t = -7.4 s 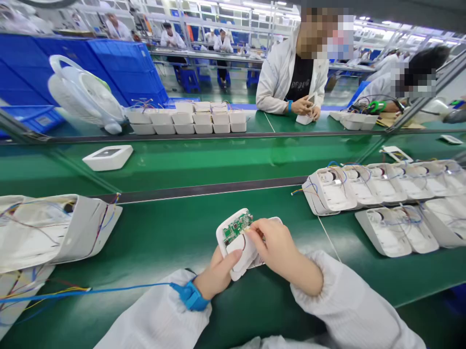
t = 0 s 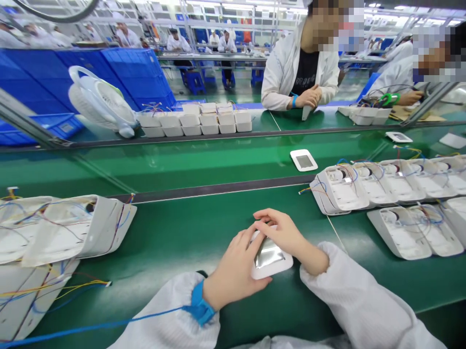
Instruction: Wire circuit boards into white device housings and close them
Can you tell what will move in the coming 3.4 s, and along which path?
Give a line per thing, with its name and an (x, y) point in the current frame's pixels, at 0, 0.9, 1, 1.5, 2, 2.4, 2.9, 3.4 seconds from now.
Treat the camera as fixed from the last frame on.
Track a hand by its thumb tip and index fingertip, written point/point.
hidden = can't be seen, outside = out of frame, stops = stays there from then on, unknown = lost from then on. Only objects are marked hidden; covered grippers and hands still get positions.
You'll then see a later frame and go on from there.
white display cover with circuit board: (268, 254) (255, 254) (255, 254) (252, 248) (245, 227) (243, 243) (243, 239) (270, 160)
white housing base with wires: (271, 264) (255, 233) (255, 233) (250, 228) (246, 232) (243, 231) (242, 227) (271, 167)
left hand: (266, 278)/(268, 229) (250, 241)/(252, 238) (251, 242)/(253, 238) (245, 235)/(251, 234) (228, 222)/(237, 216) (248, 241)/(229, 208) (248, 235)/(231, 211) (246, 229)/(246, 216)
right hand: (255, 224)/(253, 216) (258, 225)/(257, 215) (259, 226)/(258, 217) (261, 221)/(257, 211) (259, 224)/(253, 208) (252, 241)/(249, 221) (254, 233)/(249, 216) (273, 169)/(274, 167)

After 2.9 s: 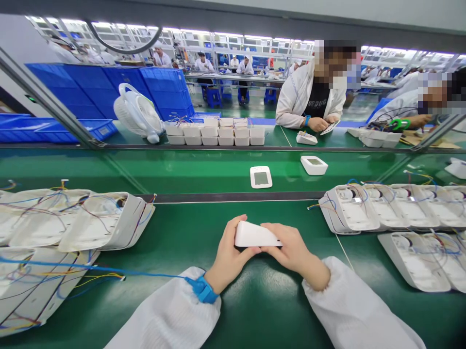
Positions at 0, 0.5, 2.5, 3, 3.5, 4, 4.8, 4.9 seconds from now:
white display cover with circuit board: (258, 246) (282, 174) (228, 175) stops
white housing base with wires: (256, 235) (282, 181) (228, 181) stops
white display cover with circuit board: (261, 176) (261, 176) (224, 239) (226, 241) (227, 246) (220, 247) (229, 248) (228, 248)
white housing base with wires: (414, 262) (414, 262) (369, 269) (269, 271) stops
left hand: (258, 245)/(244, 219) (256, 239)/(257, 226) (242, 231)/(254, 225) (248, 241)/(257, 226) (254, 252)/(261, 229) (250, 255)/(260, 232) (258, 260)/(263, 227) (257, 259)/(262, 227)
right hand: (265, 244)/(260, 226) (284, 183)/(284, 181) (336, 272)/(341, 258) (306, 259)/(298, 243) (262, 237)/(263, 250) (267, 234)/(271, 238) (261, 242)/(266, 251) (261, 242)/(265, 251)

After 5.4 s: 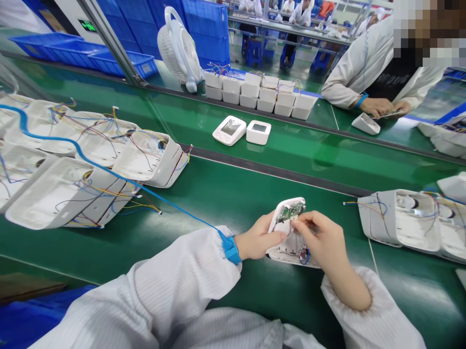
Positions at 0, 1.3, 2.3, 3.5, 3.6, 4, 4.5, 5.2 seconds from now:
white display cover with circuit board: (286, 224) (282, 228) (295, 219) (280, 215) (280, 216) (282, 214) (291, 220) (291, 220)
left hand: (291, 235)/(298, 215) (285, 232)/(283, 213) (292, 242)/(293, 210) (278, 245)/(289, 206) (278, 246)/(287, 206) (279, 241)/(290, 209) (288, 247)/(297, 207) (288, 247)/(296, 208)
right hand: (294, 219)/(298, 227) (289, 227)/(297, 206) (290, 229)/(284, 227) (286, 223)/(284, 225) (287, 223)/(284, 225) (288, 223)/(286, 226) (286, 223)/(285, 225) (300, 258)/(298, 258)

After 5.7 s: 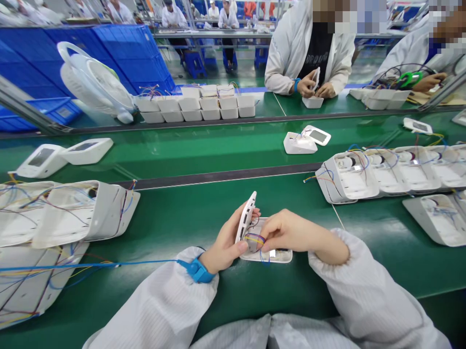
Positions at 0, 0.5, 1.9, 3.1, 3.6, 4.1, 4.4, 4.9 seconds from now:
white display cover with circuit board: (246, 218) (256, 224) (213, 256) (204, 249) (190, 231) (192, 240) (244, 166) (238, 139)
white housing base with wires: (267, 248) (267, 248) (243, 224) (226, 217) (206, 211) (201, 225) (249, 172) (238, 147)
white display cover with circuit board: (316, 135) (316, 135) (316, 135) (316, 135) (316, 135) (316, 135) (316, 135) (203, 142)
left hand: (245, 245)/(251, 206) (264, 253)/(255, 205) (258, 238)/(254, 205) (242, 217)/(250, 207) (238, 216)/(223, 187) (250, 222)/(235, 198) (241, 209)/(236, 193) (238, 208)/(242, 203)
right hand: (260, 251)/(260, 252) (264, 227)/(264, 230) (260, 209)/(259, 207) (259, 206)/(260, 195) (254, 217)/(256, 203) (249, 220)/(247, 207) (277, 157)/(279, 151) (225, 153)/(234, 136)

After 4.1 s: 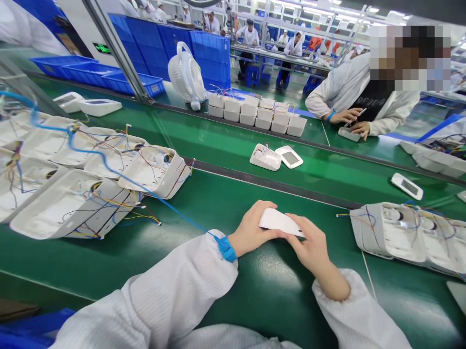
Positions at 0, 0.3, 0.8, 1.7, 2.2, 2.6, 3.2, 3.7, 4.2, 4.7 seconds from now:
white display cover with circuit board: (281, 231) (303, 182) (307, 158) stops
white housing base with wires: (280, 221) (304, 189) (306, 165) stops
white display cover with circuit board: (289, 157) (289, 157) (270, 150) (334, 203) (345, 203) (299, 223) (288, 229) (289, 230) (292, 234) (297, 238)
white housing base with wires: (266, 158) (266, 158) (266, 158) (288, 223) (302, 261) (299, 265) stops
left hand: (286, 233)/(276, 206) (277, 219)/(275, 201) (273, 216)/(277, 213) unknown
right hand: (284, 231)/(284, 218) (319, 182)/(320, 177) (268, 161)/(280, 150) (335, 210)/(328, 210) (336, 209)/(331, 208) (316, 225)/(297, 227) (297, 245)/(298, 248) (302, 228)/(299, 229) (305, 228)/(302, 233) (301, 237)/(303, 243)

